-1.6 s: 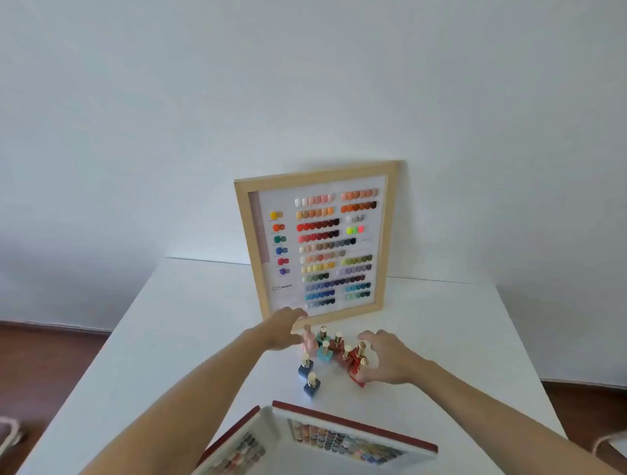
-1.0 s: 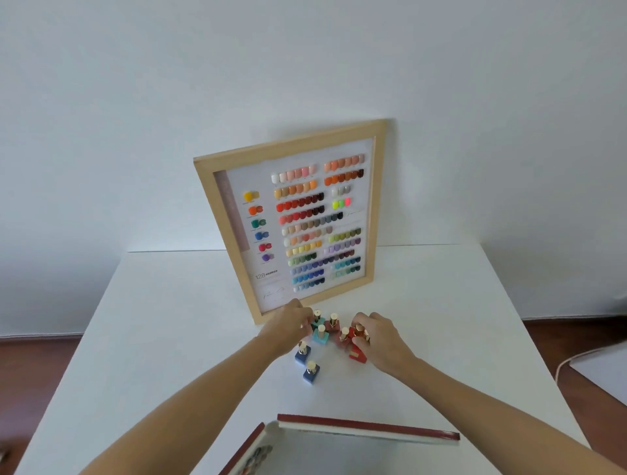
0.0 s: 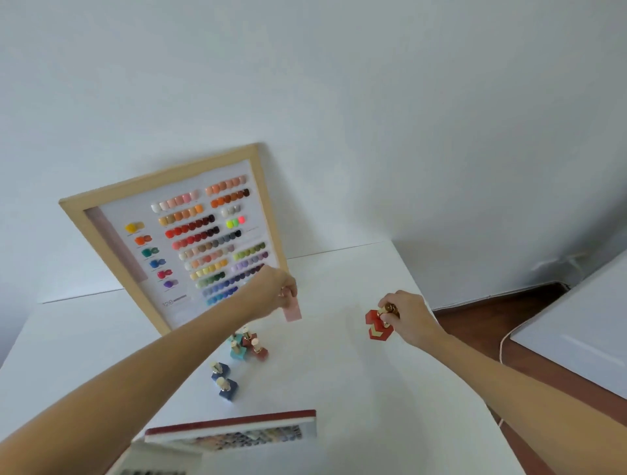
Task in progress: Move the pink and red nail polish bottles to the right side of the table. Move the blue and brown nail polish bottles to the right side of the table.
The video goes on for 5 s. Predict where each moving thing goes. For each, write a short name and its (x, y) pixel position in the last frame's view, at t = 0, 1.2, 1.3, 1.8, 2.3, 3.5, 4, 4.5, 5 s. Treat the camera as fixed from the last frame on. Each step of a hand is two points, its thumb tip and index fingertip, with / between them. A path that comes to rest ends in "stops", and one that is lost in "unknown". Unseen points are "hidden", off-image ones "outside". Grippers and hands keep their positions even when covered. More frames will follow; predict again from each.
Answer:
pair of pink nail polish bottles: (291, 308) (409, 322) (409, 323) (405, 313) stops
pair of red nail polish bottles: (380, 324) (427, 319) stops
pair of dark blue nail polish bottles: (224, 381) (224, 381) (224, 381) (224, 381) (224, 381) (230, 382) (230, 380) (312, 351) (405, 343)
pair of brown nail polish bottles: (255, 347) (255, 347) (255, 347) (255, 347) (255, 347) (251, 341) (276, 347) (370, 349) (444, 355)
left hand: (289, 297)/(294, 292) (406, 312)/(411, 312) (409, 313)/(412, 311) (389, 316)/(393, 295) (244, 331)/(246, 315) (226, 377)/(233, 370) (226, 376)/(234, 366) (312, 345)/(316, 343) (405, 338)/(402, 342)
right hand: (388, 316)/(382, 309) (431, 312)/(426, 301) (430, 314)/(425, 300) (424, 307)/(432, 285) (329, 315)/(331, 293) (249, 345)/(244, 336) (277, 334)/(273, 338) (377, 339)/(370, 338) (454, 348)/(447, 345)

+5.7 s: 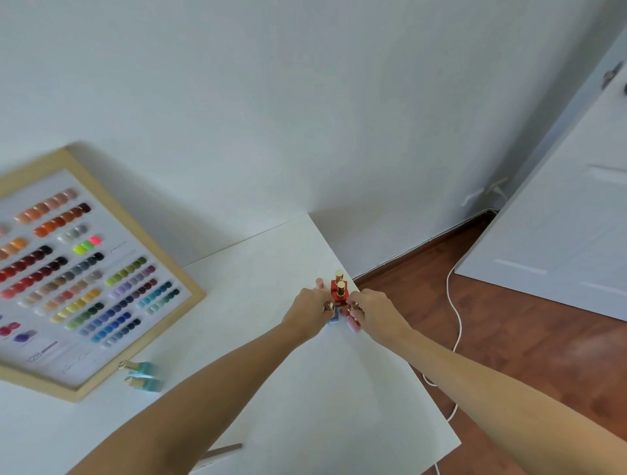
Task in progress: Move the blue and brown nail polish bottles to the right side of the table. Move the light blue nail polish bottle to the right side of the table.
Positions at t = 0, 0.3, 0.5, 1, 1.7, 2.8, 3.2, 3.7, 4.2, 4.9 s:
light blue nail polish bottle: (140, 368) (140, 368) (140, 368) (140, 368) (140, 371) (149, 353) (256, 340) (325, 333) (342, 327) (338, 330)
light blue nail polish bottle: (145, 384) (145, 384) (145, 384) (145, 384) (145, 384) (193, 369) (293, 348) (354, 340) (353, 336) (352, 342)
left hand: (325, 306)/(325, 314) (325, 307)/(326, 309) (327, 306)/(328, 305) (237, 311)/(240, 303) (123, 364)/(138, 352) (135, 349)/(139, 339) (248, 336)/(251, 327) (320, 326)/(323, 323) (339, 316)/(341, 312) (306, 318)/(307, 303)
right hand: (353, 307)/(351, 304) (353, 313)/(345, 301) (354, 315)/(349, 302) (293, 321)/(286, 306) (162, 363)/(155, 353) (188, 363)/(191, 361) (296, 344)/(296, 343) (356, 339)/(354, 330) (355, 333)/(352, 324) (343, 334)/(344, 324)

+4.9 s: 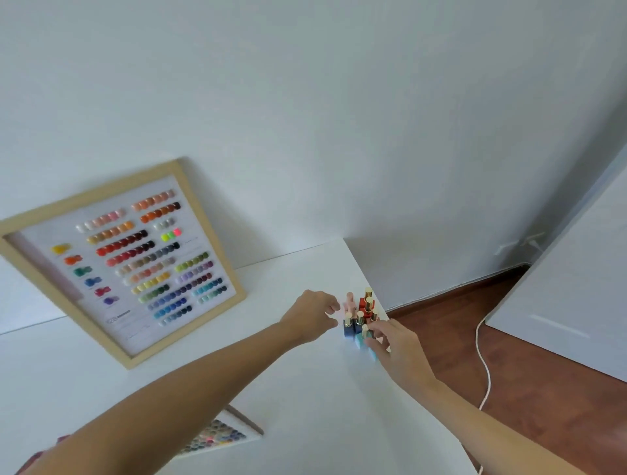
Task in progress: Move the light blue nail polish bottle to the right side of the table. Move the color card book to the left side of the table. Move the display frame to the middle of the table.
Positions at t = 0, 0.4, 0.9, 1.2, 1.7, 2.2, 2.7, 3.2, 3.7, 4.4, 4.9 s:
red-covered color card book: (199, 461) (199, 461) (183, 397) (180, 401) (157, 411) (22, 453) outside outside outside stops
left hand: (333, 318)/(336, 307) (217, 330)/(220, 313) outside/(10, 457) outside outside outside outside outside outside (28, 358)/(16, 326) (67, 325)/(32, 286)
right hand: (366, 338)/(367, 329) (261, 349)/(260, 349) (144, 445)/(133, 418) (155, 447)/(127, 427) (146, 428)/(110, 410) outside outside outside outside (157, 299)/(148, 276) (201, 273)/(194, 232)

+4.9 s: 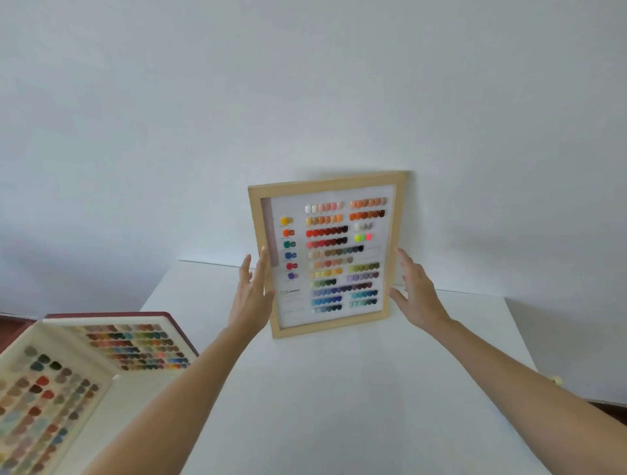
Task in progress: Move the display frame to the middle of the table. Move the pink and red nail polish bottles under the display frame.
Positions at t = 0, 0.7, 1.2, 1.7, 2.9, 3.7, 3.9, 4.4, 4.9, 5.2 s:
pair of pink nail polish bottles: (519, 387) (519, 387) (519, 387) (519, 387) (519, 387) (526, 392) (524, 390) (499, 326) (494, 299) (497, 294)
pair of red nail polish bottles: (542, 394) (542, 394) (542, 394) (542, 394) (542, 394) (546, 392) (545, 391) (530, 332) (511, 298) (509, 294)
wooden nail color display frame: (330, 255) (332, 251) (341, 240) (339, 240) (318, 236) stops
left hand: (269, 287)/(263, 246) (266, 266)/(261, 227) (276, 249)/(274, 210) (279, 246)/(277, 209) (531, 384)/(531, 362) (530, 386)/(532, 383) (523, 375)/(526, 377) (496, 313)/(501, 316) (486, 292)/(493, 296) (494, 292)/(497, 281)
right hand: (387, 288)/(398, 247) (386, 273)/(400, 226) (394, 268)/(409, 221) (391, 272)/(409, 224) (575, 393)/(569, 372) (547, 391)/(542, 376) (548, 389)/(540, 372) (540, 334)/(533, 320) (522, 299)/(512, 288) (514, 296)/(510, 277)

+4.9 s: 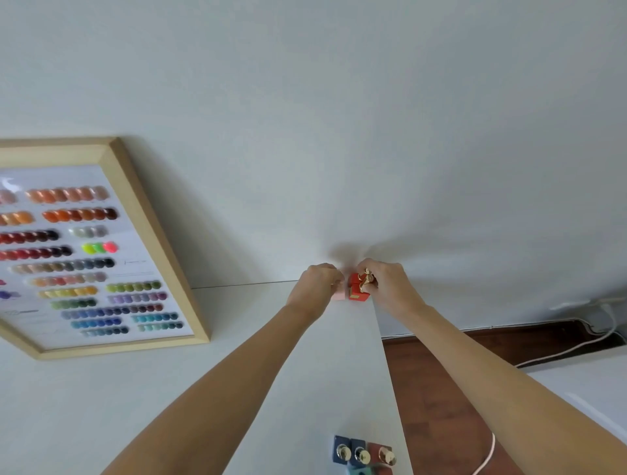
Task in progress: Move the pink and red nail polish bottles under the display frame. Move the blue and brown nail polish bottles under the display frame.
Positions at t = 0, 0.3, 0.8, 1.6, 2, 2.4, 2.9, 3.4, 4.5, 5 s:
pair of pink nail polish bottles: (339, 292) (343, 285) stops
pair of dark blue nail polish bottles: (350, 451) (350, 451) (350, 451) (350, 451) (350, 451) (351, 458) (334, 452) (332, 455) (300, 304) (311, 291)
pair of brown nail polish bottles: (381, 458) (381, 458) (381, 458) (381, 458) (381, 458) (386, 461) (380, 458) (378, 458) (324, 295) (323, 288)
left hand: (329, 284)/(339, 287) (340, 282)/(344, 266) (337, 290)/(336, 288) (334, 361)/(336, 338) (344, 469)/(365, 430) (353, 459)/(358, 447) (331, 458)/(340, 431) (327, 453)/(333, 445) (285, 290)/(293, 287) (306, 279)/(301, 279)
right hand: (371, 286)/(361, 273) (365, 282)/(359, 258) (364, 287)/(359, 283) (388, 364)/(386, 345) outside/(407, 471) outside outside/(383, 448) (381, 465)/(378, 451) (335, 286)/(327, 284) (327, 281)/(322, 276)

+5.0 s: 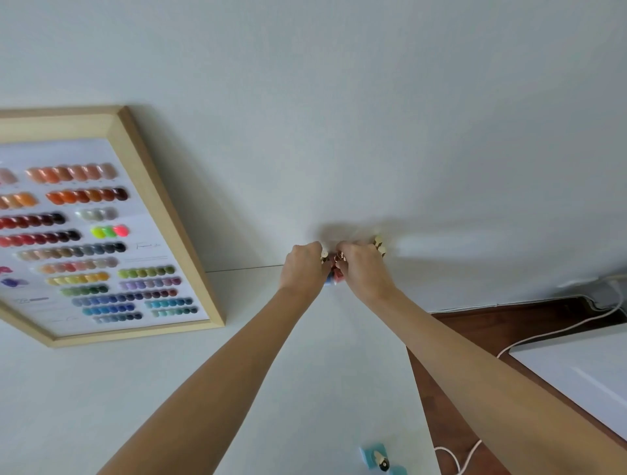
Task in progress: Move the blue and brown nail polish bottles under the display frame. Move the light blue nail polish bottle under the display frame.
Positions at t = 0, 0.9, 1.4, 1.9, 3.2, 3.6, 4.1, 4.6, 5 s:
pair of dark blue nail polish bottles: (328, 273) (324, 269) (327, 263) stops
light blue nail polish bottle: (375, 456) (375, 456) (375, 456) (375, 456) (315, 372) (302, 297) (306, 272) (304, 275) (309, 260)
light blue nail polish bottle: (397, 471) (397, 471) (397, 471) (397, 471) (360, 401) (326, 313) (310, 285) (311, 283) (311, 269)
left hand: (323, 261)/(317, 261) (342, 281)/(321, 276) (338, 278)/(323, 279) (349, 342)/(341, 318) (312, 373)/(315, 358) (298, 294)/(301, 285) (298, 271)/(305, 264) (312, 296)/(292, 268) (307, 278)/(302, 267)
right hand: (345, 263)/(339, 258) (364, 280)/(373, 256) (371, 273)/(372, 269) (394, 328)/(397, 307) (375, 415)/(372, 407) (338, 311)/(335, 309) (315, 277)/(315, 277) (351, 280)/(348, 279) (379, 276)/(386, 257)

